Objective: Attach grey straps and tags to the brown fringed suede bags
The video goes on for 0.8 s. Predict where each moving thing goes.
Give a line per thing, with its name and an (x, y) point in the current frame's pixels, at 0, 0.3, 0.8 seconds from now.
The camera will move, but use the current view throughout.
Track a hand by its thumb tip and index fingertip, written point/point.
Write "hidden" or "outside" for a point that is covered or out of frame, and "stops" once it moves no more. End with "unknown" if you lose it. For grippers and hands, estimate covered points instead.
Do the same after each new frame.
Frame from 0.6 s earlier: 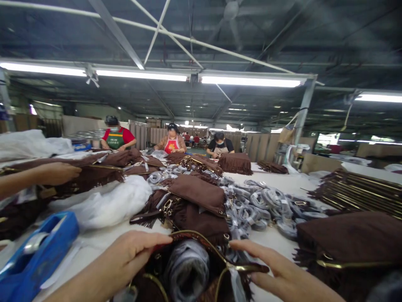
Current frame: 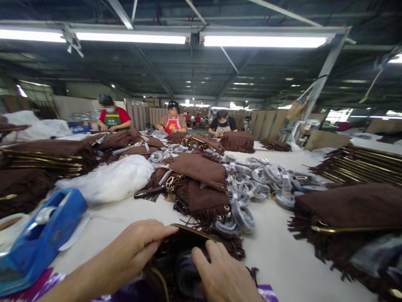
coiled strap in grey wrap: (188, 273) (188, 270) (182, 263)
left hand: (164, 238)/(181, 235) (169, 234)/(186, 231) (161, 225)/(173, 219)
right hand: (206, 266)/(198, 259) (204, 250)/(195, 249) (193, 236)/(190, 242)

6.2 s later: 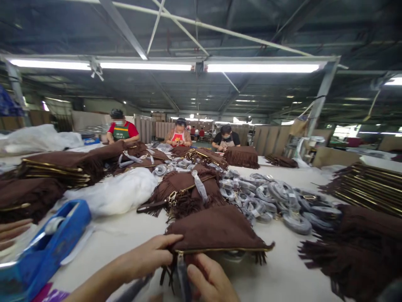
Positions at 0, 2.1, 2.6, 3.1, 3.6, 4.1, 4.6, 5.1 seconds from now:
brown fringed suede bag: (217, 231) (177, 233) (177, 233) (177, 233) (177, 233) (177, 233) (177, 233) (190, 238)
thin white tag string: hidden hidden hidden (102, 218) (113, 218) (151, 248) (184, 282) hidden
left hand: (170, 267)/(187, 240) (103, 233)/(111, 235) (100, 217)/(100, 225) (103, 218)/(100, 228) (104, 223)/(100, 233) (147, 233)/(158, 238) outside (152, 227)/(151, 234)

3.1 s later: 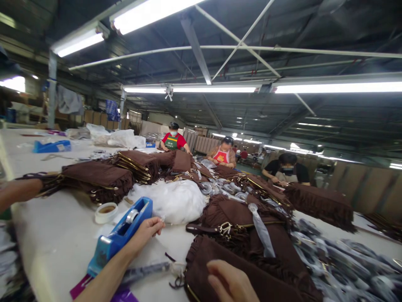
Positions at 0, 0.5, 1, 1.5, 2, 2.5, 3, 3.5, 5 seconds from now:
brown fringed suede bag: (242, 273) (242, 273) (242, 273) (242, 273) outside (262, 298) (258, 294) (257, 292) (260, 294)
thin white tag string: (165, 221) (172, 225) (227, 299) outside hidden hidden hidden hidden hidden
left hand: (167, 222)/(161, 231) (165, 227)/(160, 236) (225, 275)/(230, 286) outside (210, 259)/(208, 267) (212, 248)/(208, 258) (209, 250)/(210, 254) (212, 264)/(213, 270) (216, 265)/(212, 271)

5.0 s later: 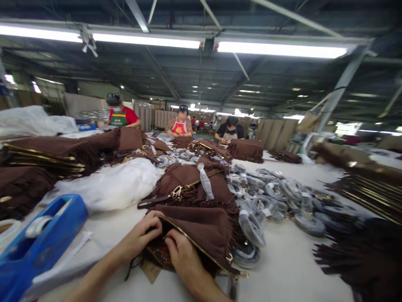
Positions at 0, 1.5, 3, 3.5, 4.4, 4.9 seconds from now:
brown fringed suede bag: (198, 232) hidden (204, 239) (207, 237) (210, 239) (206, 238)
coiled strap in grey wrap: hidden (148, 209) (134, 236) (128, 236) (125, 247) (129, 242)
left hand: (160, 231)/(157, 237) (153, 191)/(149, 200) (154, 217)/(156, 211) (155, 230)/(161, 228) (169, 226)/(171, 228) (167, 227)/(166, 220)

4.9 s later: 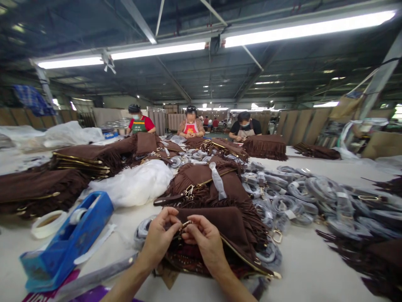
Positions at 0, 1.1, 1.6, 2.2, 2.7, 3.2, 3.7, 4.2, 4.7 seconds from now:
brown fringed suede bag: (217, 235) (214, 235) (215, 234) (203, 236) (213, 238) (211, 242) (205, 243) (202, 246) (201, 249)
coiled strap in grey wrap: (146, 233) (148, 234) (150, 232) (146, 232) (202, 263) (196, 252) hidden hidden hidden
left hand: (179, 223)/(179, 216) (181, 235)/(186, 233) (181, 234)/(185, 231) (144, 232)/(149, 229) (194, 243)/(196, 244) (198, 257)/(201, 252) (162, 252)/(172, 247) outside/(262, 269) (253, 286)/(249, 261)
right hand: (188, 224)/(187, 224) (188, 231)/(187, 244) (188, 231)/(186, 244) (206, 234)/(205, 230) (205, 222)/(205, 224) (202, 231)/(203, 233) (254, 245)/(253, 261) (274, 292)/outside (260, 267)/(269, 284)

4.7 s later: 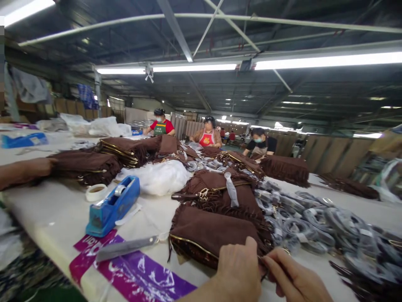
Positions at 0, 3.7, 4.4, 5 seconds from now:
brown fringed suede bag: (220, 191) (229, 193) (246, 213) (239, 212)
left hand: (256, 274)/(255, 256) (241, 208)/(243, 211) (236, 242)/(237, 248) (215, 221)/(220, 225)

